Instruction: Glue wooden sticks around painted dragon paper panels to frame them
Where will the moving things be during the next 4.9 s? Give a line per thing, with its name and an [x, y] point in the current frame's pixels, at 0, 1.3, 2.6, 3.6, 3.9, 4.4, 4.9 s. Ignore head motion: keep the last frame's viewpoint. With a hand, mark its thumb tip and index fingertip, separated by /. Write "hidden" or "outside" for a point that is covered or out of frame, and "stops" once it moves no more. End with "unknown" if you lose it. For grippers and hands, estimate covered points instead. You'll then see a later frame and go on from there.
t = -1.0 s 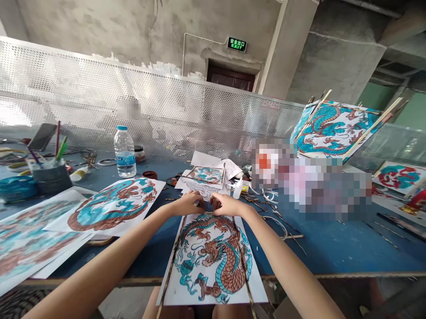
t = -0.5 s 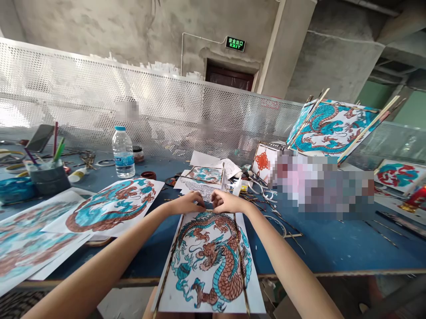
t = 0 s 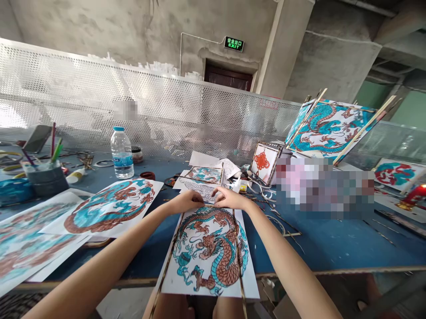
painted dragon paper panel with stick frame: [208, 250] [210, 228] [207, 205] [211, 208] [208, 212] [208, 211] [210, 209]
small white glue bottle: [236, 185] hidden [237, 181] [216, 184] [202, 195] [197, 198] [192, 201]
left hand: [205, 205]/[204, 208] [194, 191]/[197, 187] [189, 188]/[189, 183] [189, 197]/[189, 183] stops
right hand: [215, 207]/[214, 198] [225, 193]/[226, 186] [234, 187]/[235, 183] [213, 185]/[214, 182] [194, 202]/[198, 197] [190, 203]/[195, 201] [186, 210]/[189, 203]

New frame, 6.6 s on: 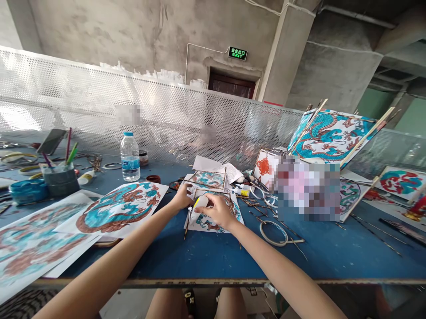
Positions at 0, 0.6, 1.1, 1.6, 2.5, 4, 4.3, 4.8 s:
painted dragon paper panel with stick frame: [213, 213] [212, 213] [211, 214] [203, 209] [196, 205] [208, 208] stops
small white glue bottle: [201, 204] [200, 204] [205, 202] [206, 204] [211, 205] [237, 191] stops
left hand: [194, 203]/[193, 187] [194, 202]/[193, 187] [193, 202]/[192, 186] [184, 195]/[184, 181] [178, 192]/[178, 179] [186, 193]/[184, 179] stops
right hand: [194, 209]/[197, 207] [194, 209]/[197, 208] [199, 206]/[201, 205] [199, 206]/[203, 205] [204, 208]/[210, 206] [235, 198]/[240, 186] [238, 198]/[242, 180] [270, 205]/[271, 201]

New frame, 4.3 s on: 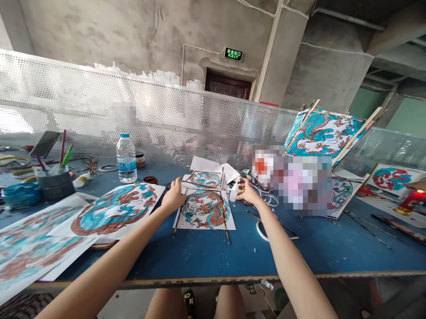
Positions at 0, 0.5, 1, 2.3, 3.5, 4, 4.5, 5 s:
thin brown wooden stick: hidden hidden hidden hidden hidden hidden [350, 216] [209, 193]
left hand: [183, 194]/[183, 180] [183, 195]/[183, 181] [183, 195]/[183, 182] [183, 196]/[184, 182] [184, 195]/[184, 180] [183, 197]/[184, 182] [185, 186]/[183, 179] [196, 194]/[199, 194]
right hand: [235, 198]/[239, 180] [267, 204]/[268, 200] [263, 208]/[265, 203] [262, 184]/[262, 181] [375, 241]/[378, 238] [390, 238]/[386, 232] [337, 220]/[327, 211] [229, 196]/[222, 196]

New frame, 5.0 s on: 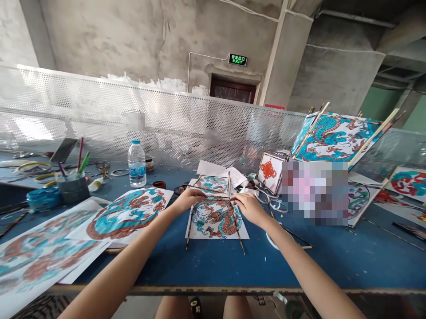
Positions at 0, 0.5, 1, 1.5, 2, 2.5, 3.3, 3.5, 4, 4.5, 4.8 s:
thin brown wooden stick: [217, 198] [225, 207] [228, 224] [225, 229] [224, 232] [225, 232] [215, 233] stops
left hand: [204, 199]/[207, 199] [210, 211]/[212, 210] [209, 228]/[211, 228] [209, 235]/[207, 233] [207, 237]/[206, 234] [222, 236]/[229, 229] [232, 243]/[239, 232] [233, 247]/[239, 231] [239, 249]/[239, 230] stops
right hand: [237, 200]/[230, 201] [244, 206]/[239, 206] [247, 225]/[248, 223] [246, 230]/[247, 227] [245, 232]/[246, 230] stops

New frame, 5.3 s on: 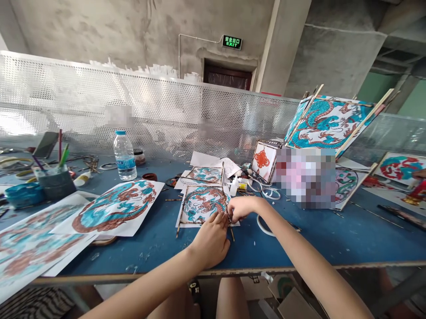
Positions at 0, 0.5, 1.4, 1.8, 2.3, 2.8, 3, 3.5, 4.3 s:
thin brown wooden stick: [204, 223] [204, 223] [205, 223] [211, 210] [221, 190] [218, 189] [216, 188] [213, 189] [212, 200]
left hand: [231, 239]/[231, 220] [231, 239]/[231, 220] [227, 235]/[224, 211] [226, 219]/[223, 200] [223, 192]/[225, 196] [213, 190]/[216, 196] [209, 191]/[213, 194] [209, 186]/[210, 192] [202, 179]/[205, 175]
right hand: [235, 222]/[234, 224] [226, 190]/[224, 191] [233, 219]/[232, 221] [233, 207]/[232, 208] [228, 191]/[228, 192] [221, 190]/[223, 194] [216, 189]/[218, 195] [220, 193]/[219, 195] [224, 198]/[221, 199]

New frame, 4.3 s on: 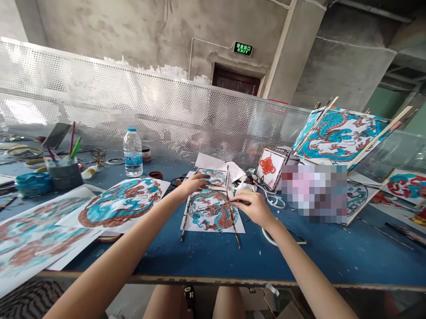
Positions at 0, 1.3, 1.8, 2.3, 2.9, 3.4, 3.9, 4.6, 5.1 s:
thin brown wooden stick: [218, 204] [210, 227] stops
left hand: [209, 182]/[212, 177] [207, 229]/[213, 206] [207, 231]/[214, 202] [206, 232]/[213, 203] [184, 233]/[187, 221] [183, 234]/[186, 222] [185, 236]/[196, 220] [195, 237]/[198, 226] [195, 238]/[198, 225]
right hand: [231, 203]/[228, 204] [232, 225]/[230, 226] [235, 225]/[231, 229] [240, 228]/[229, 232] [241, 232]/[229, 230] stops

